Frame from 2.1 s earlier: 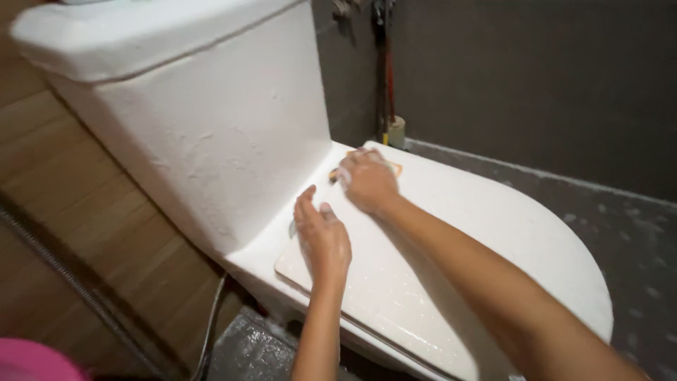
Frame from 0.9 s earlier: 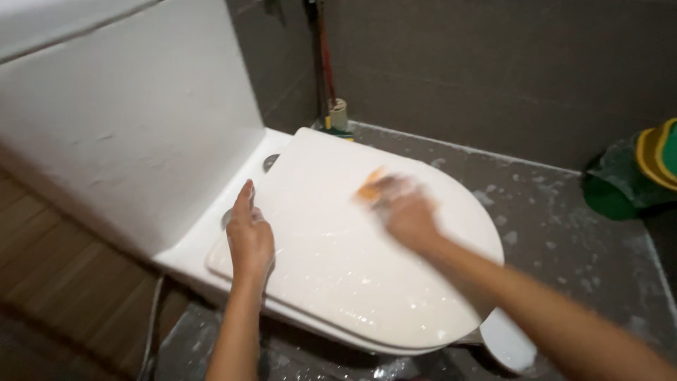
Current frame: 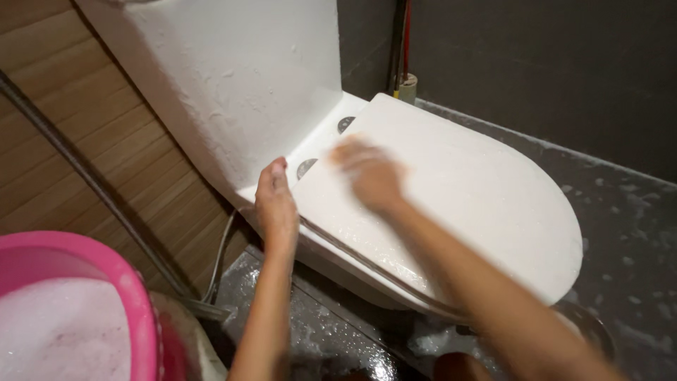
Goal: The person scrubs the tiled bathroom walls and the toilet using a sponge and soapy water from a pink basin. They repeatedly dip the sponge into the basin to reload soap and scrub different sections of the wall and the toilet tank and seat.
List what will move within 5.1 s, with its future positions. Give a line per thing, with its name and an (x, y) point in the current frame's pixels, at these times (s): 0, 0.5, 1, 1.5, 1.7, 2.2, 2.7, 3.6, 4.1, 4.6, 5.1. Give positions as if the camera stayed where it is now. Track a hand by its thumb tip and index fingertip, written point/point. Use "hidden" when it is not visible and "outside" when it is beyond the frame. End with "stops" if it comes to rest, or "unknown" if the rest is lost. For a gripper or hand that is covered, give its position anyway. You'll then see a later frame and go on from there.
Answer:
orange and green sponge: (365, 161) (495, 213) (538, 221) (554, 236) (470, 187) (476, 170) (354, 249) (543, 269) (434, 206) (410, 148) (391, 147)
left hand: (277, 165)/(282, 160) (392, 206)/(390, 188) (411, 222)/(403, 197) (406, 219)/(395, 196) (402, 209)/(382, 190) (355, 187)/(335, 181) (287, 181)/(289, 170) (461, 259)/(455, 230) (371, 217)/(360, 201) (316, 187)/(299, 180) (267, 175)/(260, 160)
right hand: (350, 167)/(342, 153) (461, 214)/(456, 201) (504, 221)/(497, 200) (524, 241)/(529, 219) (447, 189)/(448, 173) (448, 174)/(450, 158) (340, 275)/(323, 253) (522, 274)/(516, 249) (425, 216)/(428, 212) (390, 151)/(394, 134) (379, 151)/(379, 133)

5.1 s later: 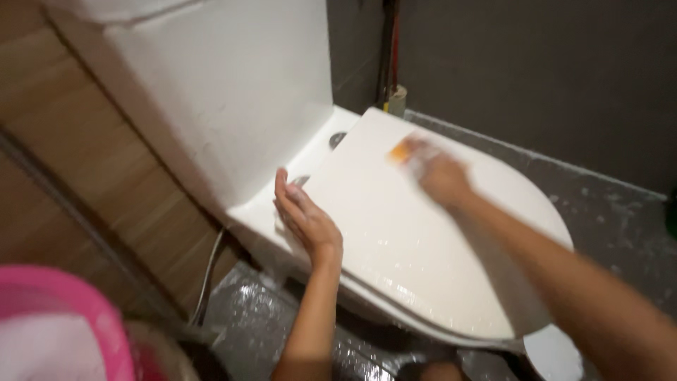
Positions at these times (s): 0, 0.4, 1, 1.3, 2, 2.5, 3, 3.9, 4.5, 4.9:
orange and green sponge: (418, 158) (312, 199) (310, 230) (528, 283) outside (632, 368) (582, 308) (329, 190) (283, 217) (211, 164)
left hand: (290, 184)/(280, 169) (232, 229)/(239, 211) (263, 260)/(262, 245) (509, 303)/(505, 273) outside (600, 343)/(595, 343) (563, 305)/(555, 289) (281, 237)/(274, 223) (243, 246)/(242, 232) (228, 266)/(242, 252)
right hand: (406, 161)/(405, 142) (310, 202)/(298, 191) (296, 269)/(285, 250) (504, 318)/(501, 290) outside/(591, 380) outside/(650, 351) (551, 311)/(567, 283) (336, 220)/(301, 190) (281, 261)/(247, 228) (217, 215)/(176, 183)

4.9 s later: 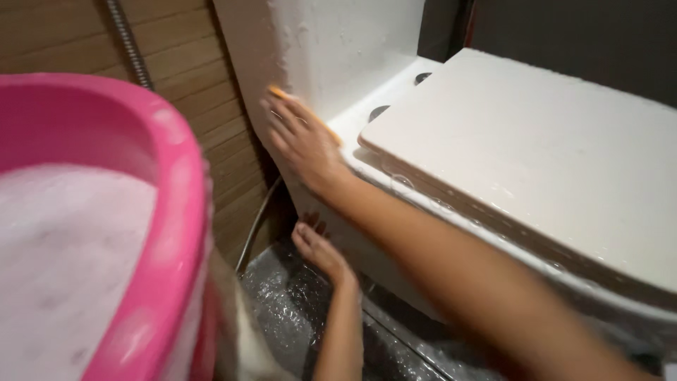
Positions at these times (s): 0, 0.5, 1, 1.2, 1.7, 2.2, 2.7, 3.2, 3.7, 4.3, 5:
orange and green sponge: (303, 116) (310, 203) (405, 241) (322, 188) (342, 236) (367, 263) (337, 218) (410, 287) (428, 271) outside (667, 265)
left hand: (295, 226)/(306, 216) (299, 253)/(301, 243) (316, 254)/(323, 246) (313, 256)/(319, 247) (310, 265)/(317, 260) (316, 272)/(321, 265) (313, 274)/(312, 266) (322, 263)/(321, 255) (358, 256)/(358, 249) (635, 292)/(618, 247) (568, 189)/(560, 161)
right hand: (298, 169)/(267, 130) (327, 239)/(296, 212) (417, 282)/(392, 253) (344, 210)/(320, 199) (338, 243)/(319, 228) (368, 291)/(357, 268) (342, 248)/(328, 233) (390, 289)/(370, 271) (429, 283)/(393, 262) outside (607, 281)/(615, 244)

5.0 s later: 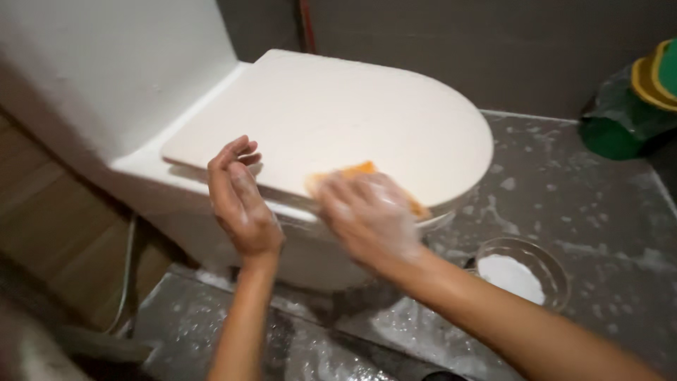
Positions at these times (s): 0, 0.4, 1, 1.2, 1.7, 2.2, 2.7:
orange and green sponge: (362, 188) (192, 143) (421, 224) (486, 187) (500, 192) (481, 168) (444, 178)
left hand: (234, 165)/(244, 142) (113, 177)/(116, 163) (372, 217)/(377, 200) (438, 224)/(429, 195) (471, 219)/(458, 185) (476, 213)/(467, 198) (382, 224)/(343, 182)
right hand: (332, 212)/(328, 184) (135, 171)/(140, 137) (408, 233)/(404, 223) (496, 185)/(491, 170) (524, 195)/(490, 181) (498, 176)/(467, 172) (442, 185)/(443, 175)

